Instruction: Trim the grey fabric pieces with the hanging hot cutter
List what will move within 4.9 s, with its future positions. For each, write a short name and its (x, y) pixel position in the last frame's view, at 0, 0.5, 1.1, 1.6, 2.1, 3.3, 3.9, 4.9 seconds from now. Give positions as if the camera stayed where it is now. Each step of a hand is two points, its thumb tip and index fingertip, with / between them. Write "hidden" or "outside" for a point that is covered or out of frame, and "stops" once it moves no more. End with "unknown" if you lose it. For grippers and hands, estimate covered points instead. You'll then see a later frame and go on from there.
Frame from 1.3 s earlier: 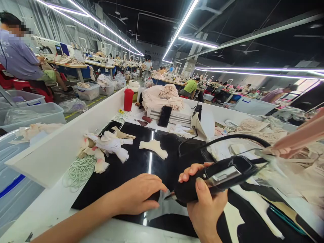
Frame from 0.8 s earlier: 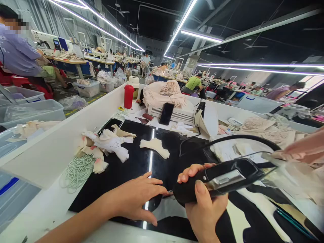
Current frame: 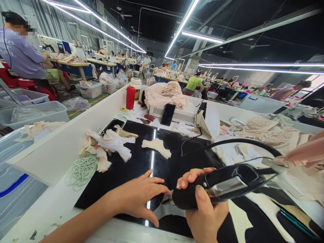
black hot cutter: (219, 186) (214, 191) (241, 187) (223, 179) (227, 186) (235, 202) (253, 190) (242, 196)
grey sheer fabric piece: (167, 209) (164, 210) (163, 194) (163, 197) (163, 199) (164, 200) (173, 199) (172, 200)
left hand: (163, 231)/(172, 197) (161, 231)/(172, 197) (146, 174)/(153, 180) (164, 224)/(172, 194) (164, 227)/(172, 194) (165, 227)/(172, 195) (165, 207)/(170, 212) (161, 218)/(175, 211)
right hand: (198, 184)/(205, 173) (194, 189)/(199, 175) (217, 179)/(226, 173) (202, 174)/(212, 169) (202, 179)/(213, 171) (208, 197)/(217, 185) (225, 179)/(240, 176) (214, 188)/(224, 180)

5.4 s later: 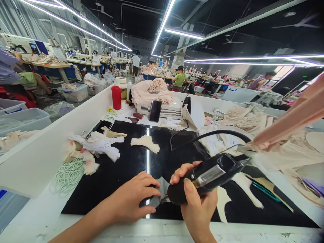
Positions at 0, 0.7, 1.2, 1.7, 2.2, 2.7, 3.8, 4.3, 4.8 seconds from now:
black hot cutter: (206, 178) (220, 176) (227, 176) (236, 176) (234, 175) (234, 168) (241, 156) stops
grey sheer fabric piece: (160, 190) (162, 192) (164, 192) (166, 192) (166, 193) (162, 193) (150, 195) (151, 201) (150, 175)
left hand: (153, 212)/(163, 200) (153, 218)/(162, 202) (156, 224)/(169, 202) (156, 224)/(169, 201) (154, 221)/(167, 202) (152, 189)/(158, 180) (149, 176)/(148, 175) (144, 179)/(146, 178) (148, 171)/(144, 174)
right hand: (185, 176)/(193, 167) (197, 174)/(206, 165) (204, 173)/(214, 166) (210, 169)/(222, 164) (211, 169)/(223, 165) (210, 165)/(218, 161) (158, 180)/(155, 180) (155, 191)/(155, 193) (157, 174)/(158, 176)

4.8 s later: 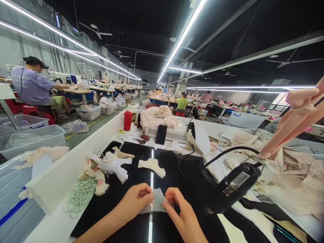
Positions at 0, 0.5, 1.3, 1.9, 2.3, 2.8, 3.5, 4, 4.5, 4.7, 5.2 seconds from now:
grey sheer fabric piece: (157, 201) (153, 165) hidden hidden hidden hidden hidden hidden hidden hidden hidden
grey sheer fabric piece: hidden hidden hidden hidden hidden hidden hidden (227, 225) (245, 192) (264, 209) outside
left hand: (155, 197)/(151, 200) (152, 162)/(150, 160) (149, 162)/(148, 161) (192, 224)/(194, 230) outside outside outside outside outside outside (213, 236)/outside
right hand: (164, 201)/(165, 204) (159, 168)/(157, 170) (164, 195)/(160, 194) outside outside outside outside (235, 218)/(231, 212) (263, 191)/(258, 192) (294, 210)/(286, 211) outside

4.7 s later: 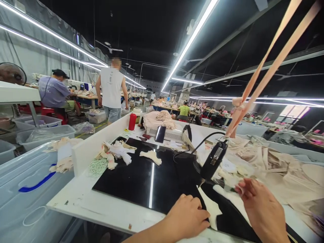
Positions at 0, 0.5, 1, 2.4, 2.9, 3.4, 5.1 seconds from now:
grey sheer fabric piece: (231, 181) (192, 216) (166, 207) (160, 191) (166, 192) (162, 189) (171, 191)
left hand: (210, 225)/(208, 218) (189, 190)/(197, 212) (167, 195)/(164, 198) (159, 182)/(160, 184) (166, 181)/(166, 185) (169, 176)/(165, 182) (165, 194)/(170, 194)
right hand: (247, 178)/(245, 181) (205, 199)/(199, 212) (177, 205)/(172, 202) (176, 199)/(177, 205) (179, 192)/(177, 200) (169, 187)/(170, 194) unknown

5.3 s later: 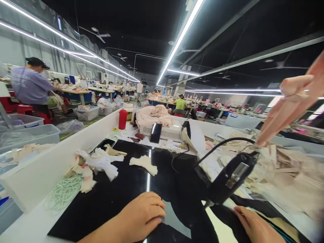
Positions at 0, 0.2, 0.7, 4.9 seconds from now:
grey sheer fabric piece: hidden hidden (238, 204) (175, 226)
left hand: (160, 221)/(167, 223) (156, 214)/(165, 218) (158, 216)/(164, 213) (173, 230)/(166, 223)
right hand: (236, 211)/(233, 212) (232, 206)/(232, 211) (239, 203)/(240, 199) unknown

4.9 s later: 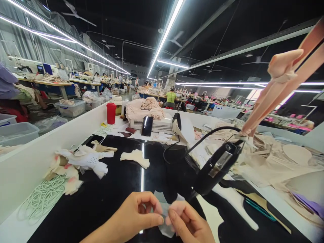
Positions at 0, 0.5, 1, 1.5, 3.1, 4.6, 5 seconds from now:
black hot cutter: (217, 168) (217, 168) (217, 168) (217, 168) (217, 168) (220, 165) (200, 171)
grey sheer fabric piece: (159, 199) (159, 199) (159, 199) (160, 200) (160, 201) (166, 214) (171, 220)
grey sheer fabric piece: (168, 216) (159, 230) (162, 210) (159, 205) (158, 204) (167, 215) (170, 224)
left hand: (166, 221)/(159, 214) (170, 220)/(161, 221) (161, 207)/(158, 197) (150, 199)/(151, 201) (151, 195)/(152, 203) (169, 222)/(163, 221) (170, 228)/(163, 221)

